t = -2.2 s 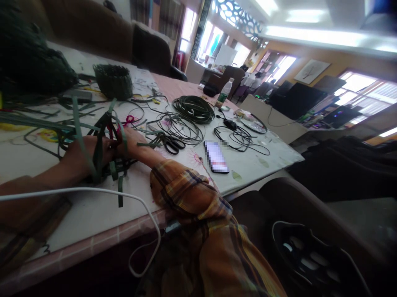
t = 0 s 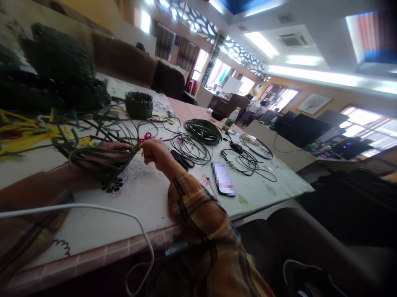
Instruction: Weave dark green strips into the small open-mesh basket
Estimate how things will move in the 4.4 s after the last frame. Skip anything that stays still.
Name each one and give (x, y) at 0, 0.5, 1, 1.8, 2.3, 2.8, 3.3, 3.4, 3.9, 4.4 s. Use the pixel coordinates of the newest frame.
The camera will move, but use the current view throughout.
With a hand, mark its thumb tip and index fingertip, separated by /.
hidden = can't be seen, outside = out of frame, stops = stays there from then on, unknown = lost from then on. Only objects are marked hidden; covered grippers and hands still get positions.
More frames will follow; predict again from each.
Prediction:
small open-mesh basket of dark green strips: (107, 161) (104, 163) (108, 170) (106, 167) (116, 169) (117, 169) (119, 167) (120, 166) (123, 169) (122, 171)
small yellow clip: (138, 148) (142, 148) (141, 150) (137, 151) (141, 148) (134, 153) (116, 148) (115, 146) (122, 151) (128, 156)
right hand: (139, 145)/(147, 147) (136, 146)/(138, 145) (135, 150)/(137, 151) (127, 146)/(133, 150) (132, 148)/(137, 147) (131, 147)/(138, 150) (129, 151)/(135, 147) (133, 149)/(137, 147) (130, 157)/(135, 157) (126, 159)/(133, 160)

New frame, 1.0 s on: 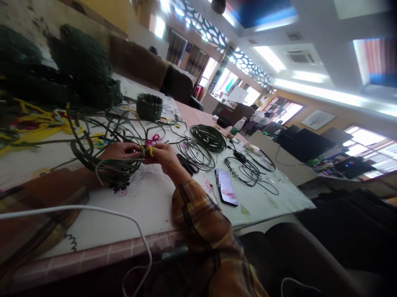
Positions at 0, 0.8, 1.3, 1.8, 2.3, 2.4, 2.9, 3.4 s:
small open-mesh basket of dark green strips: (118, 167) (116, 165) (124, 167) (126, 167) (128, 166) (128, 165) (132, 168) (130, 170)
small yellow clip: (151, 151) (147, 151) (150, 149) (144, 154) (127, 146) (126, 145) (132, 150) (138, 155)
right hand: (145, 150)/(146, 152) (139, 146)/(143, 150) (142, 148)/(146, 148) (142, 147)/(147, 150) (139, 150)/(145, 148) (143, 149)/(146, 147) (139, 157)/(143, 157) (135, 158)/(141, 160)

